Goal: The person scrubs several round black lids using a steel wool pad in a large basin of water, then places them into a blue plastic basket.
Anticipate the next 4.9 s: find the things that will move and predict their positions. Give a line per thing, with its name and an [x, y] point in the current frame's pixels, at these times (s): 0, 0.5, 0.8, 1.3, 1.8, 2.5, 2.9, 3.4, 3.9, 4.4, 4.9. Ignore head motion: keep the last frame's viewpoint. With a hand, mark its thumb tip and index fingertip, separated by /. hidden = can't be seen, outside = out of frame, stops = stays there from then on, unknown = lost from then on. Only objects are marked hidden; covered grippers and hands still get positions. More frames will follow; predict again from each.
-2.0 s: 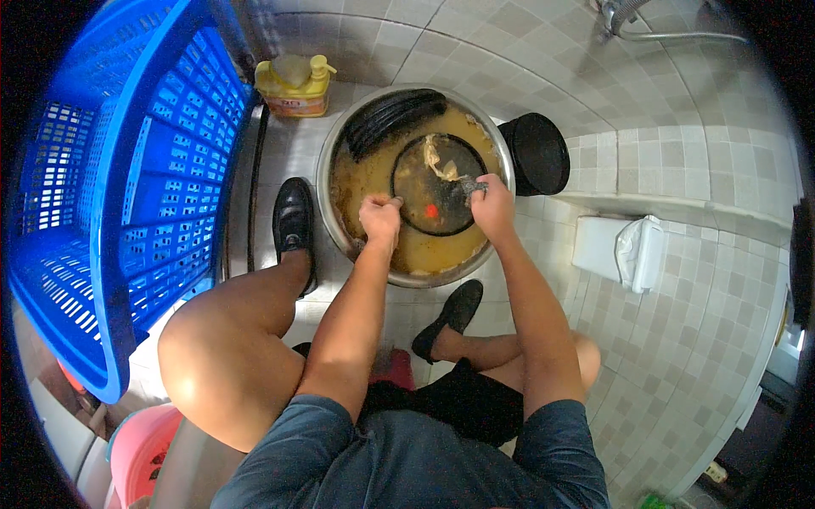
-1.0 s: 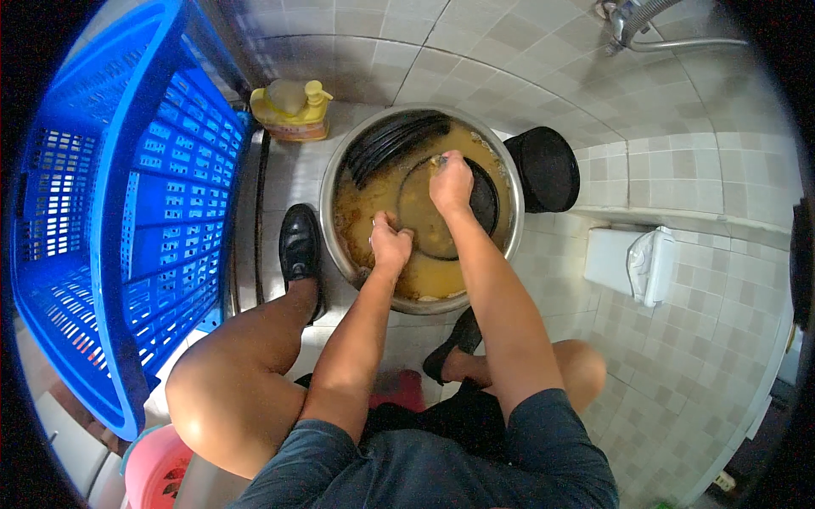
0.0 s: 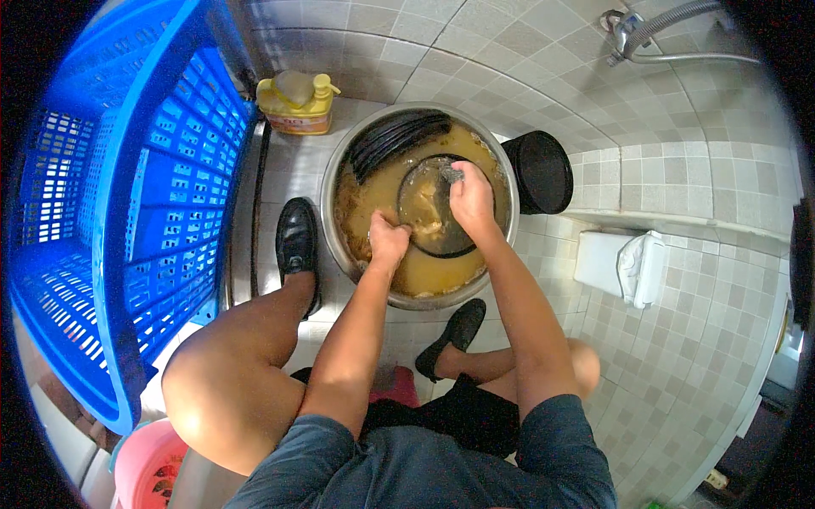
steel wool pad: [452, 173] [430, 166] [469, 175] [470, 228] [464, 164] [405, 225] [444, 242] [443, 213] [424, 239] [419, 165] [473, 177]
right hand: [454, 181]/[451, 167] [437, 183]/[432, 164] [469, 196]/[467, 180] [471, 237]/[474, 229] [462, 177]/[462, 170] [414, 229]/[404, 224] [452, 249]/[445, 246] [453, 216]/[452, 209] [431, 239]/[425, 232] [424, 182]/[418, 172] [477, 182]/[477, 174]

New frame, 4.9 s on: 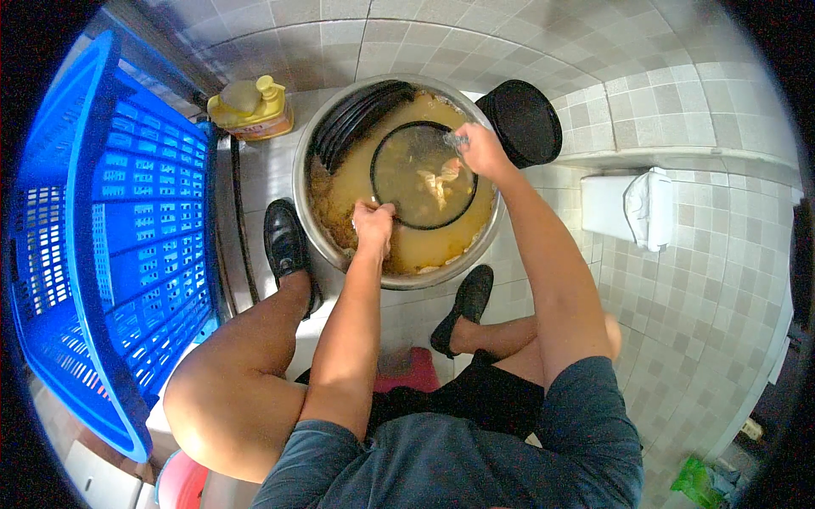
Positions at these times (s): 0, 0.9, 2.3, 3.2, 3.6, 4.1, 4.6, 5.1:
round black lid: [424, 176] [422, 174] [416, 172] [426, 174] [416, 173] [407, 176] [413, 182] [449, 178]
steel wool pad: [455, 141] [426, 182] [470, 204] [403, 255] [435, 256] [431, 242] [434, 246] [481, 242]
left hand: [392, 203]/[381, 202] [392, 205]/[380, 202] [378, 205]/[372, 202] [380, 200]/[374, 202] [374, 194]/[369, 202] [367, 196]/[363, 199] [375, 215]/[366, 216] [407, 210]/[399, 206]
right hand: [460, 145]/[458, 136] [426, 187]/[432, 171] [487, 199]/[483, 191] [402, 257]/[407, 245] [435, 222]/[439, 227] [433, 218]/[433, 222] [435, 222]/[435, 225] [481, 217]/[480, 213]

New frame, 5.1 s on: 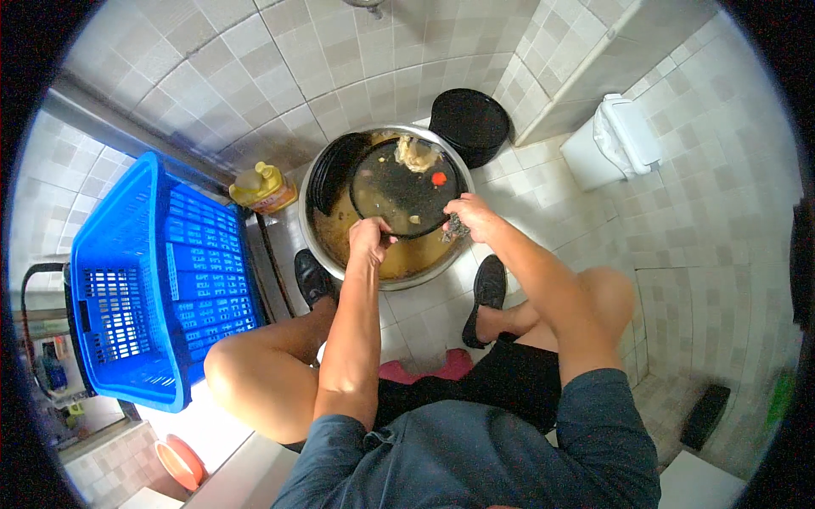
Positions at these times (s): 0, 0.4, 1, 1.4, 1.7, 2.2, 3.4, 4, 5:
round black lid: [405, 187] [437, 159] [512, 165] [554, 231] [563, 294] [566, 372] [579, 288] [460, 174] [384, 209]
steel wool pad: [455, 228] [500, 204] [559, 221] [574, 289] [573, 345] [571, 398] [599, 325] [514, 182] [432, 258]
left hand: [383, 223]/[376, 222] [416, 204]/[413, 198] [475, 207]/[484, 203] [424, 226]/[427, 211] [402, 235]/[411, 230] [408, 235]/[420, 234] [379, 233]/[380, 234] [376, 232]/[373, 233] [363, 234]/[359, 234]
right hand: [444, 207]/[444, 205] [485, 184]/[485, 180] [554, 196]/[550, 193] [579, 268]/[573, 265] [581, 328]/[578, 323] [582, 380]/[581, 383] [606, 302]/[606, 299] [507, 161]/[509, 166] [412, 235]/[420, 243]

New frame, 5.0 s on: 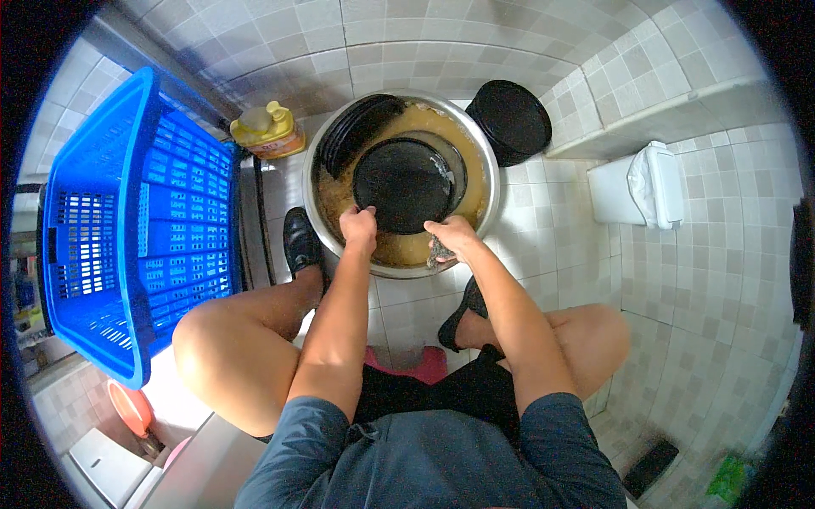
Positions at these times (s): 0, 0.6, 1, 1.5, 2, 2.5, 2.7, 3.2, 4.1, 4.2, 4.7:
steel wool pad: [439, 252] [450, 218] [461, 198] [385, 196] [377, 194] [416, 163] [393, 198] [395, 152] [400, 176] [393, 209] [389, 209]
left hand: [372, 207]/[367, 205] [374, 189]/[366, 187] [379, 217]/[372, 214] [393, 223]/[385, 210] [389, 224]/[384, 209] [394, 223]/[390, 205] [386, 228]/[382, 208] [390, 226]/[385, 211] [387, 225]/[386, 211] [380, 223]/[380, 211] [383, 226]/[382, 218]
right hand: [425, 222]/[430, 232] [453, 203]/[453, 201] [455, 192]/[466, 185] [389, 203]/[388, 196] [386, 210]/[377, 198] [405, 192]/[416, 166] [393, 226]/[400, 198] [378, 173]/[393, 151] [390, 205]/[404, 175] [393, 234]/[403, 201] [402, 222]/[396, 205]

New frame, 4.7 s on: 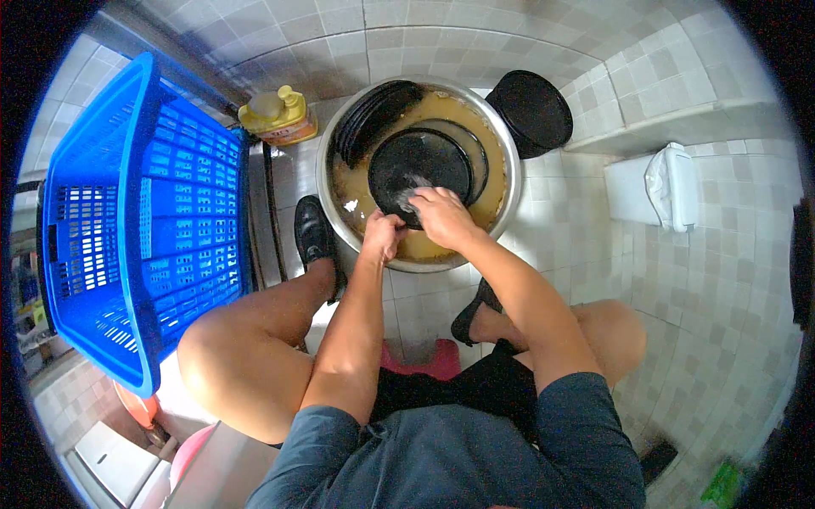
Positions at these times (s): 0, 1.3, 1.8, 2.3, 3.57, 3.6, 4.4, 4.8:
round black lid: [419, 176] [417, 183] [406, 172] [420, 147] [447, 171] [447, 172] [403, 187] [409, 187]
steel wool pad: [409, 199] [477, 193] [476, 195] [458, 197] [484, 202] [486, 200] [454, 198] [448, 168]
left hand: [401, 216]/[400, 207] [393, 208]/[395, 203] [382, 170]/[372, 168] [382, 144]/[371, 141] [440, 222]/[452, 189] [441, 219]/[451, 188] [398, 195]/[385, 188] [393, 206]/[381, 197]
right hand: [422, 213]/[416, 194] [483, 185]/[483, 178] [489, 192]/[487, 189] [475, 181]/[462, 186] [487, 174]/[486, 186] [489, 169]/[486, 182] [467, 181]/[475, 174] [424, 188]/[421, 166]

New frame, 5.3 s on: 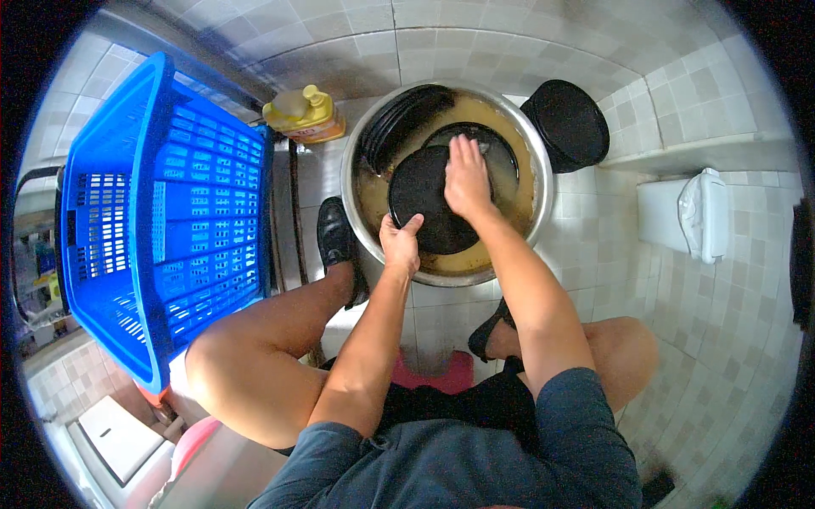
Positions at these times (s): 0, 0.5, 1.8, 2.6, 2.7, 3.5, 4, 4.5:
round black lid: [437, 199] [431, 200] [452, 194] [456, 211] [448, 207] [501, 194] [578, 144] [572, 122]
steel wool pad: [476, 149] [462, 163] [513, 205] [518, 251] [512, 243] [542, 237] [587, 195] [570, 170]
round black lid: [488, 153] [488, 153] [488, 153] [488, 153] [488, 153] [488, 153] [453, 167] [459, 168]
left hand: [416, 216]/[406, 208] [407, 210]/[405, 206] [406, 211]/[402, 216] [434, 201]/[430, 194] [434, 199]/[430, 193] [476, 245]/[490, 227] [440, 214]/[424, 204] [419, 206]/[406, 201]
right hand: [440, 170]/[439, 145] [438, 179]/[444, 155] [510, 196]/[509, 181] [522, 219]/[523, 219] [513, 220]/[515, 215] [541, 207]/[540, 213] [599, 177]/[592, 180] [582, 152]/[573, 158]

